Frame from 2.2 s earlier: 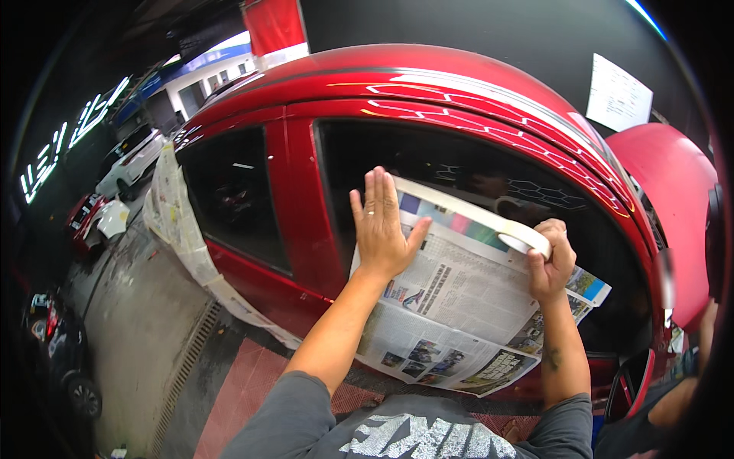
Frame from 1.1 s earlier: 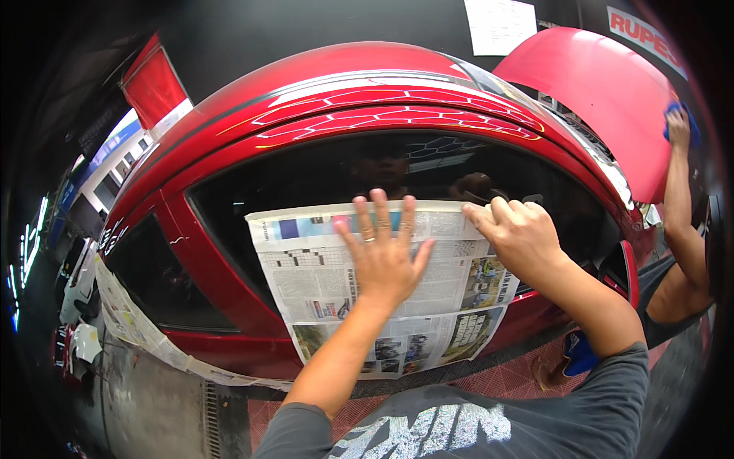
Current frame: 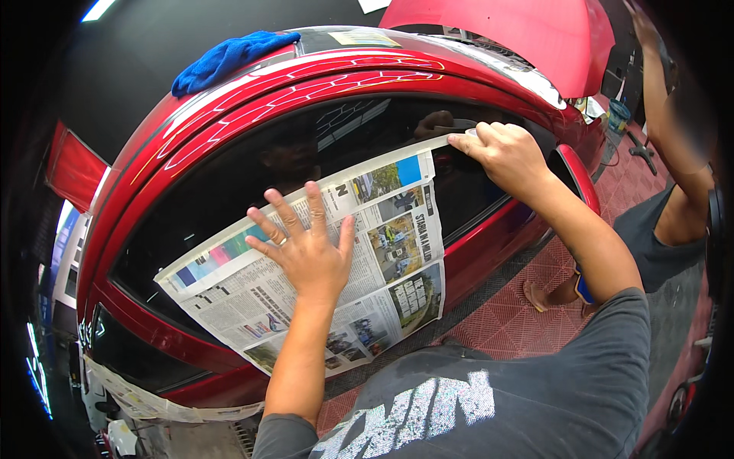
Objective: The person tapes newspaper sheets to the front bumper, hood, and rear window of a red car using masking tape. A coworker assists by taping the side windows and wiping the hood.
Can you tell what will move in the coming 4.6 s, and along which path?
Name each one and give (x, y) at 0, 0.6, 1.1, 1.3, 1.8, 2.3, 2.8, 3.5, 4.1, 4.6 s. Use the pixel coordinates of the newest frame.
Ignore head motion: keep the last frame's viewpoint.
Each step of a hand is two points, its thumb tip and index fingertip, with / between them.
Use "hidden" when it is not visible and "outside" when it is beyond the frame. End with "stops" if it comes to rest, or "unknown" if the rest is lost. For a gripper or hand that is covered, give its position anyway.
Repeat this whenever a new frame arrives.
newspaper sheet with colorful car advertisement: (333, 281) (323, 284) (323, 284) (323, 284) (325, 285) (291, 296) (227, 267) (235, 97) (244, 75) (229, 117)
roll of cream masking tape: (477, 135) (473, 154) (478, 304) (461, 300) (461, 292) hidden hidden (522, 41) (354, 218) (491, 174)
left hand: (351, 219)/(311, 181) (435, 191)/(424, 143) (309, 277)/(269, 252) (271, 346)/(226, 344) (279, 367)/(273, 376) (265, 361)/(262, 364) (166, 328)/(185, 308) (243, 100)/(219, 62) (294, 236)/(288, 220) (300, 251)/(259, 219)
right hand: (476, 148)/(454, 136) (470, 172)/(452, 157) (456, 305)/(473, 289) (438, 303)/(453, 292) (443, 294)/(449, 292) (470, 323)/(477, 313) outside (436, 42)/(444, 12) (305, 250)/(286, 209) (427, 179)/(443, 138)

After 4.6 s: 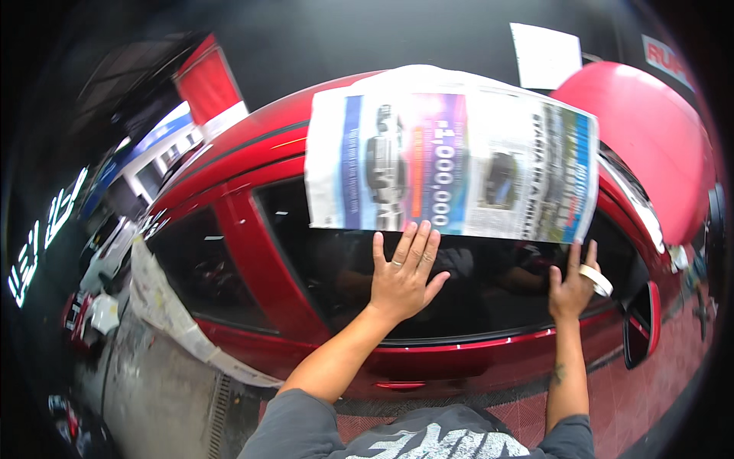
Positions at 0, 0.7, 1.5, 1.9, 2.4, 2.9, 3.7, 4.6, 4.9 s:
newspaper sheet with colorful car advertisement: (447, 143) (434, 139) (522, 443) hidden hidden hidden hidden hidden (707, 217)
roll of cream masking tape: (595, 280) (604, 281) (621, 452) outside hidden hidden hidden hidden (711, 218)
left hand: (442, 276)/(431, 233) (311, 234)/(312, 226) unknown
right hand: (550, 266)/(574, 239) (561, 261)/(593, 238) outside outside unknown

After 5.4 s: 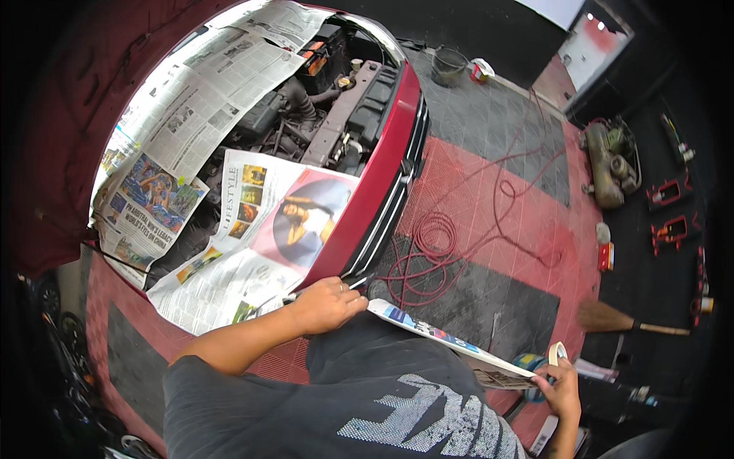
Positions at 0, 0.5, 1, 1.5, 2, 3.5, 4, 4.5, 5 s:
newspaper sheet with colorful car advertisement: (453, 344) (463, 188) (396, 41) outside (314, 81) (310, 101) (311, 105) (305, 99) (302, 103)
roll of cream masking tape: (557, 357) (568, 163) outside (406, 20) (388, 62) (362, 113) (354, 136) stops
left hand: (355, 312)/(360, 308) (368, 173)/(369, 168) (230, 7)/(227, 3) (158, 0)/outside (332, 191)/(329, 183) (341, 204)/(339, 204) (349, 196)/(343, 194) (344, 187)/(330, 188) (346, 198)/(333, 207)
right hand: (536, 382)/(540, 374) (566, 189)/(568, 184) outside outside (399, 71)/(388, 73) (372, 140)/(363, 137) (367, 155)/(366, 155) stops

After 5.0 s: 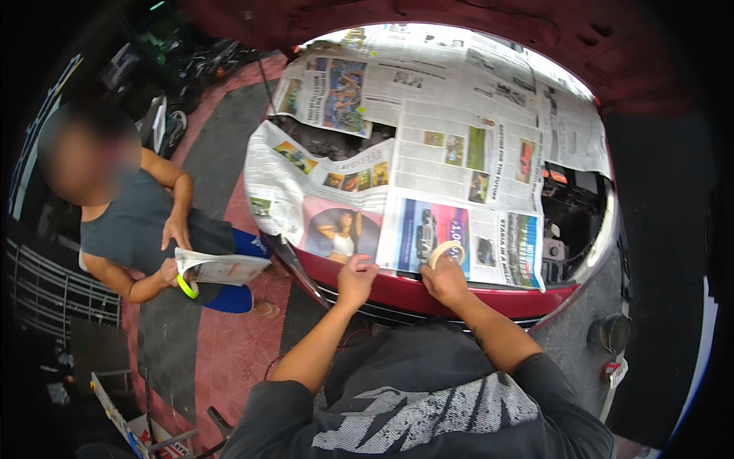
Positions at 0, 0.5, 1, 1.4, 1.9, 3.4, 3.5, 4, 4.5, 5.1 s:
newspaper sheet with colorful car advertisement: (464, 193) (469, 198) (466, 193) (463, 190) (470, 194) (471, 194) (476, 199) (469, 199) (457, 196) (475, 208)
roll of cream masking tape: (446, 256) (462, 265) (466, 275) (465, 280) (476, 288) (474, 285) (475, 291) (473, 291) (472, 271) (455, 263)
left hand: (376, 268)/(367, 257) (307, 212)/(285, 200) (307, 213)/(282, 199) (256, 188)/(242, 186) (297, 152)/(280, 147) (303, 127)/(285, 115) (304, 126)/(287, 114) (291, 134)/(281, 118) (385, 273)/(388, 262) (386, 272)/(387, 268)
right hand: (427, 275)/(426, 273) (438, 278)/(436, 274) (436, 280)/(436, 276) (436, 283)/(438, 280) (449, 290)/(452, 290) (448, 286)/(450, 287) (449, 290)/(452, 292) (447, 291)/(449, 285) (443, 278)/(441, 271) (433, 280)/(430, 275)

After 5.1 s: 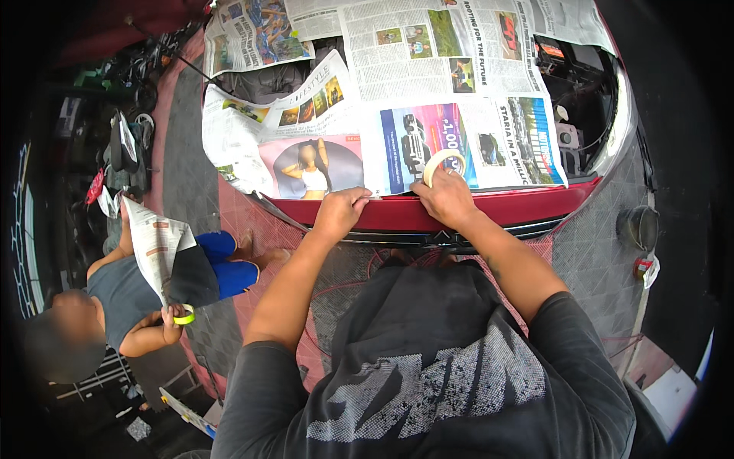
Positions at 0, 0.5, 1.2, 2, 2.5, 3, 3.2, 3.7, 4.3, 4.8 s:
roll of cream masking tape: (444, 169) (440, 172) (439, 173) (438, 170) (436, 170) (454, 164) (514, 169) (512, 173) (504, 175) (501, 168)
left hand: (366, 200)/(367, 195) (364, 197)/(369, 196) (365, 204)/(369, 201) (375, 210)/(381, 196) (382, 214)/(387, 200) (386, 216)/(391, 199) (387, 218)/(390, 199) (386, 222)/(394, 197) (407, 216)/(403, 197) (437, 221)/(440, 196)
right hand: (423, 194)/(417, 189) (426, 197)/(415, 193) (426, 200)/(418, 198) (427, 198)/(420, 198) (426, 200)/(422, 201) (443, 194)/(428, 185) (486, 196)/(477, 180) (496, 196)/(483, 189) (495, 201)/(479, 196) (493, 198)/(479, 194)

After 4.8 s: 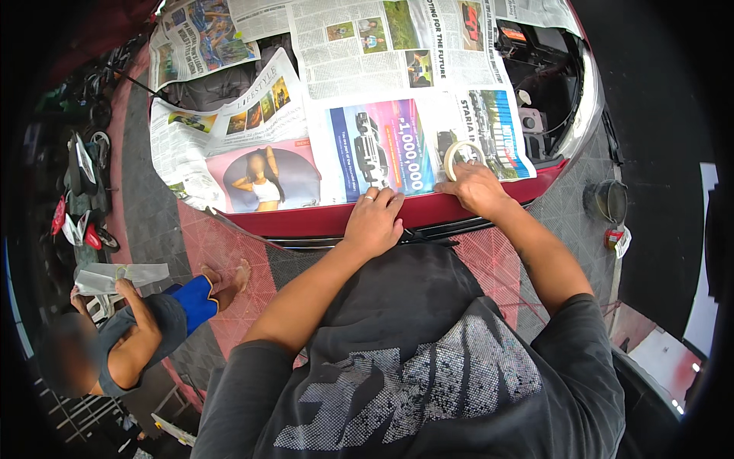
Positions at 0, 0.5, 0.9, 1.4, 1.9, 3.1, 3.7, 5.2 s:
roll of cream masking tape: (463, 161) (459, 161) (471, 162) (552, 234) (574, 247) (536, 144) stops
left hand: (399, 222)/(401, 195) (406, 218)/(405, 194) (399, 221)/(397, 196) (336, 223)/(327, 202) (346, 222)/(334, 201) (435, 202)/(433, 191) (463, 200)/(462, 188) (493, 199)/(487, 183)
right hand: (457, 192)/(442, 189) (453, 191)/(443, 192) (458, 193)/(444, 186) (530, 239)/(525, 228) (542, 241)/(547, 237) (528, 172)/(522, 171) (532, 175)/(522, 173) (536, 175)/(526, 173)

